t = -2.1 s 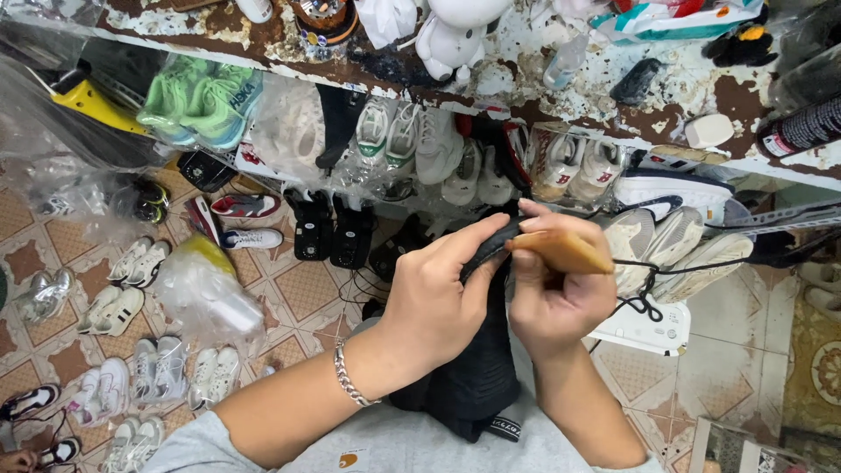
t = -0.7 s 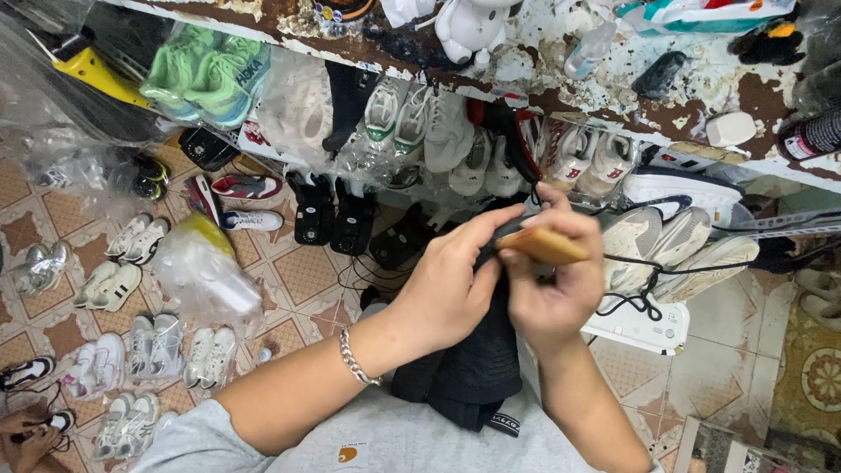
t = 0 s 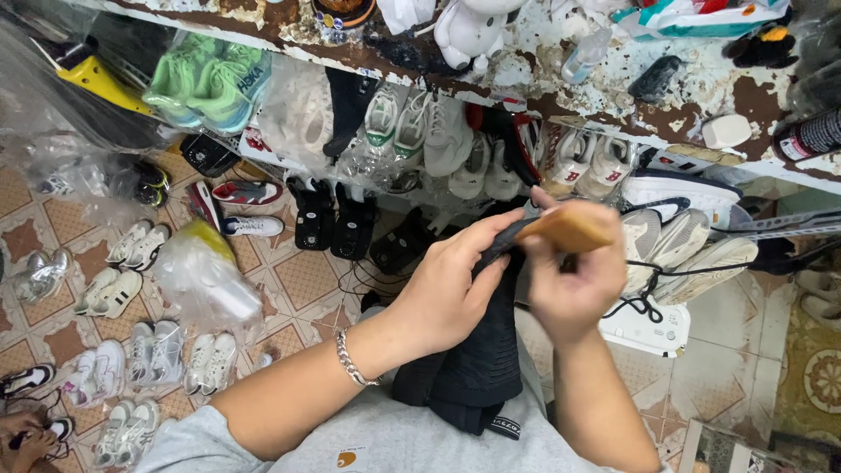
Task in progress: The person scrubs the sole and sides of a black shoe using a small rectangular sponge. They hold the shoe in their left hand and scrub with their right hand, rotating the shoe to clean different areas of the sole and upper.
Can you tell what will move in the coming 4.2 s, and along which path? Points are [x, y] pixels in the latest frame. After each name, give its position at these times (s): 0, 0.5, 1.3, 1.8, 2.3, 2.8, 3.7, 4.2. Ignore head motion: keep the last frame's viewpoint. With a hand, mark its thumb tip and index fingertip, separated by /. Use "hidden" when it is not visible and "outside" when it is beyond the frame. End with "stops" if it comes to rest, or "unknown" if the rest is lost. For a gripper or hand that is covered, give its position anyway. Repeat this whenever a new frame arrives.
black shoe: [482, 342] [478, 338] [485, 326] [484, 325] [482, 329] [479, 334] [483, 305] [490, 307]
small tan rectangular sponge: [565, 233] [531, 246] [555, 225] [542, 235] [515, 259] [525, 247] [518, 258] [547, 246]
left hand: [497, 256]/[520, 213] [486, 250]/[515, 208] [492, 270]/[505, 223] [490, 268]/[505, 220] [487, 277]/[501, 219] [485, 294]/[500, 226] [510, 329]/[502, 243] [513, 340]/[510, 262]
right hand: [526, 235]/[540, 222] [493, 246]/[504, 244] [520, 229]/[536, 216] [509, 237]/[529, 219] [482, 260]/[489, 265] [496, 249]/[502, 255] [490, 265]/[499, 260] [518, 256]/[525, 250]

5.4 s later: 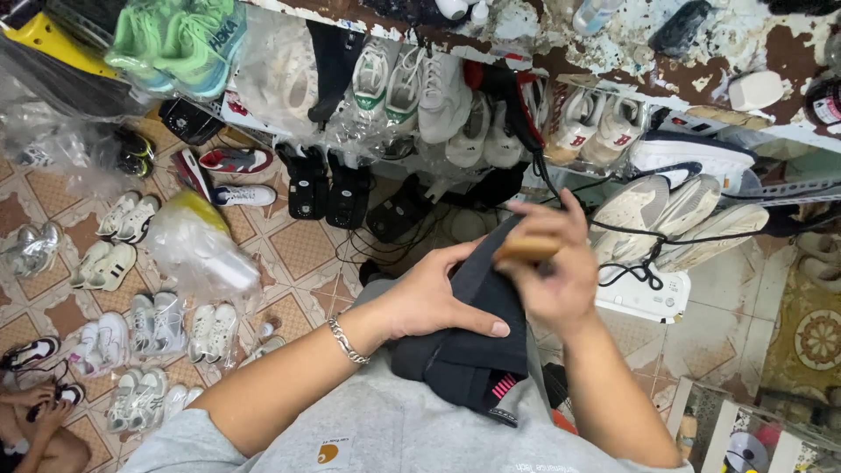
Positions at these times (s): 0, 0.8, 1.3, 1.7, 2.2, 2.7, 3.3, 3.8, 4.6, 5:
black shoe: [486, 300] [488, 293] [473, 259] [446, 203] [484, 207] [490, 307] [477, 283] [440, 308] [447, 324] [453, 350]
small tan rectangular sponge: [526, 248] [591, 215] [585, 253] [523, 289] [584, 241] [564, 241] [542, 242] [553, 273] [500, 326] [497, 344]
left hand: [506, 336]/[508, 255] [505, 336]/[507, 250] [452, 253]/[462, 221] [404, 201]/[414, 171] [408, 257]/[374, 204] [502, 290]/[487, 237] [498, 314]/[476, 270] [462, 296]/[435, 286] [466, 311]/[448, 283] [486, 306]/[467, 301]
right hand: [490, 257]/[501, 257] [556, 219]/[556, 217] [560, 257]/[576, 239] [509, 282]/[506, 271] [563, 254]/[568, 209] [547, 212]/[528, 204] [550, 223]/[529, 211] [536, 274]/[558, 252] [480, 330]/[482, 318] [481, 345]/[477, 337]

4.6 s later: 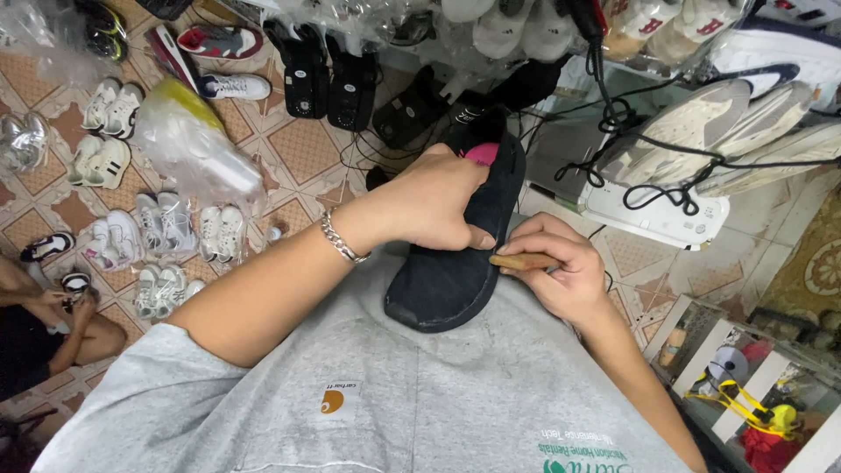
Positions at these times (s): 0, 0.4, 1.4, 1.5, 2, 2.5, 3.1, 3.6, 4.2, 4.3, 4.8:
black shoe: [463, 256] [466, 283] [461, 288] [458, 289] [451, 293] [459, 287] [465, 291] [463, 292] [459, 294] stops
small tan rectangular sponge: [523, 261] [518, 282] [516, 281] [508, 293] [507, 304] [521, 286] [527, 287] [507, 317] [506, 312] [515, 289] [511, 288]
left hand: [486, 244]/[467, 209] [509, 238]/[486, 229] [510, 248]/[480, 250] [511, 250]/[478, 250] [512, 258]/[480, 254] [513, 243]/[481, 246] stops
right hand: [499, 264]/[503, 251] [500, 282]/[495, 272] [493, 286]/[489, 278] [493, 298]/[487, 288] [482, 310]/[482, 298] [493, 287]/[496, 276] [500, 287]/[501, 282] [487, 315]/[484, 309] [496, 307]/[491, 303] [492, 287]/[493, 280] [494, 288]/[489, 286]

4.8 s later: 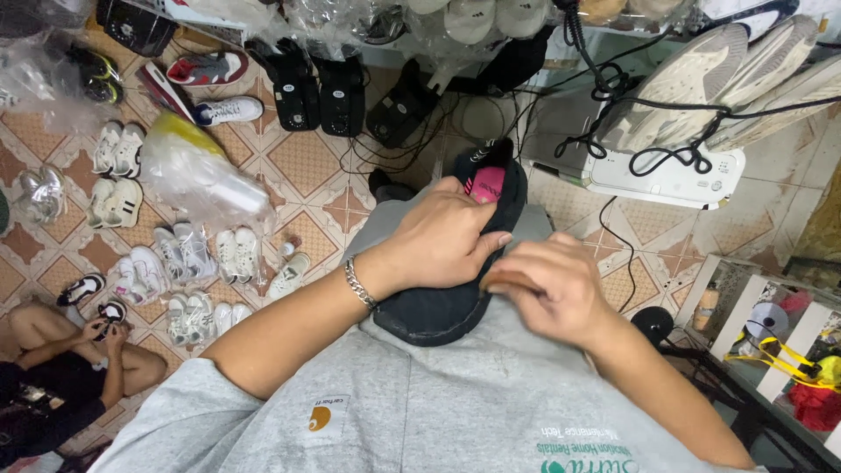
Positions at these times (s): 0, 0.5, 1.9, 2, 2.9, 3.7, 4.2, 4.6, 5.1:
black shoe: [455, 289] [453, 289] [459, 284] [455, 286] [457, 286] [477, 274] [437, 291] [447, 294] [455, 288]
small tan rectangular sponge: [510, 280] [504, 290] [520, 268] [504, 296] [516, 273] [618, 218] [544, 274] [540, 274] [537, 279]
left hand: [506, 239]/[474, 243] [507, 237]/[474, 240] [511, 236]/[478, 238] [512, 235]/[478, 239] [512, 236]/[478, 238] [477, 303]/[422, 267] [492, 240]/[490, 259] [485, 228]/[488, 244] [495, 230]/[502, 233]
right hand: [493, 282]/[488, 281] [492, 289]/[483, 289] [503, 263]/[492, 262] [494, 294]/[481, 294] [497, 276]/[491, 273] [601, 214]/[589, 212] [535, 270]/[536, 258] [523, 287]/[527, 261] [515, 273]/[520, 270]

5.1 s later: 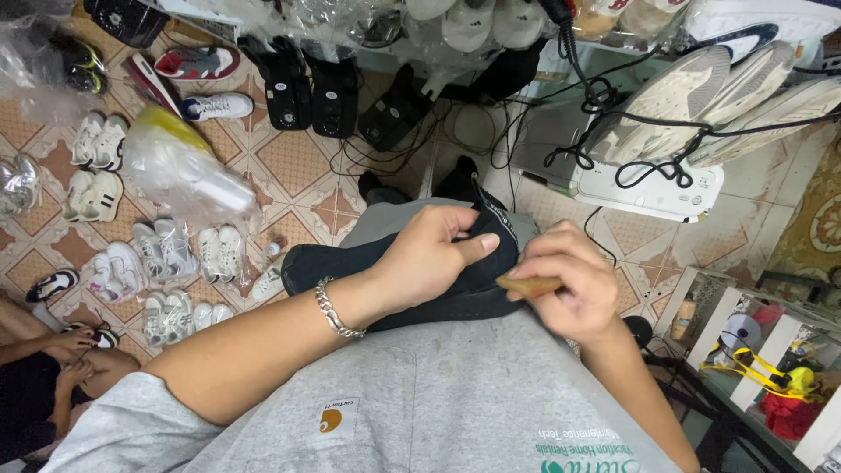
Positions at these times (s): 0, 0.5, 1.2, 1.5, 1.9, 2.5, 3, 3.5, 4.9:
black shoe: [447, 292] [377, 261] [374, 258] [371, 256] [367, 248] [376, 252] [373, 260] [375, 260] [493, 157]
small tan rectangular sponge: [528, 285] [510, 300] [500, 305] [512, 304] [593, 239] [562, 274] [547, 292] [520, 312] hidden
left hand: [487, 236]/[493, 239] [482, 237]/[487, 240] [487, 239]/[490, 245] [479, 226]/[486, 233] [507, 258]/[497, 250] [497, 261]/[497, 260] [490, 268]/[493, 253] [494, 270]/[500, 253] [495, 146]/[473, 159]
right hand: [507, 279]/[512, 276] [505, 292]/[499, 291] [492, 296]/[485, 295] [520, 292]/[503, 288] [582, 237]/[581, 226] [530, 285]/[546, 263] [542, 282]/[531, 274] [528, 312]/[508, 296] [567, 216]/[530, 185]

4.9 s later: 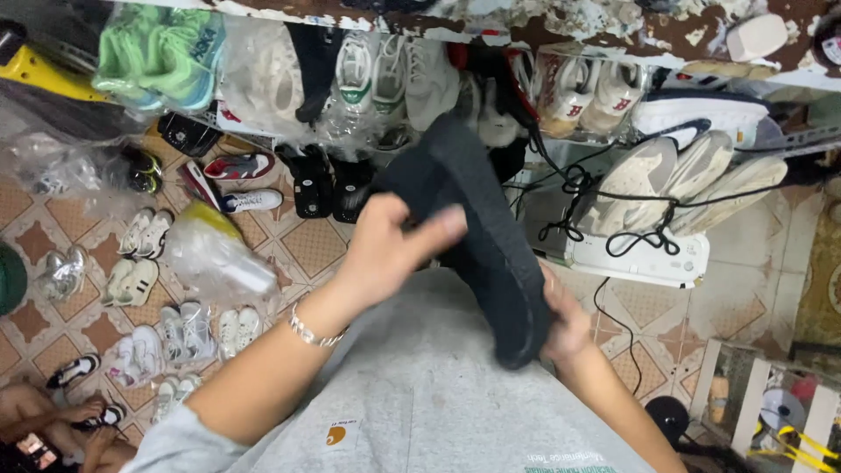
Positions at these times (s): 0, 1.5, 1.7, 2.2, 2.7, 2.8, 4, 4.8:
black shoe: [476, 230] [476, 256] [478, 255] [475, 263] [458, 306] [457, 306] [460, 295] [459, 298]
small tan rectangular sponge: hidden [643, 262] [637, 269] [634, 282] [538, 297] [543, 300] [539, 283] [544, 278]
left hand: [468, 219]/[455, 230] [489, 280]/[485, 284] [492, 269]/[482, 287] [459, 302]/[481, 282] [484, 382]/[475, 334] [478, 392]/[497, 336] [475, 352]/[508, 343] [476, 358]/[514, 318]
right hand: [545, 277]/[514, 254] [631, 259]/[653, 246] [613, 265]/[659, 253] [616, 280]/[640, 267] [522, 343]/[481, 277] [512, 334]/[484, 277] [509, 303]/[534, 296] [514, 299]/[545, 291]

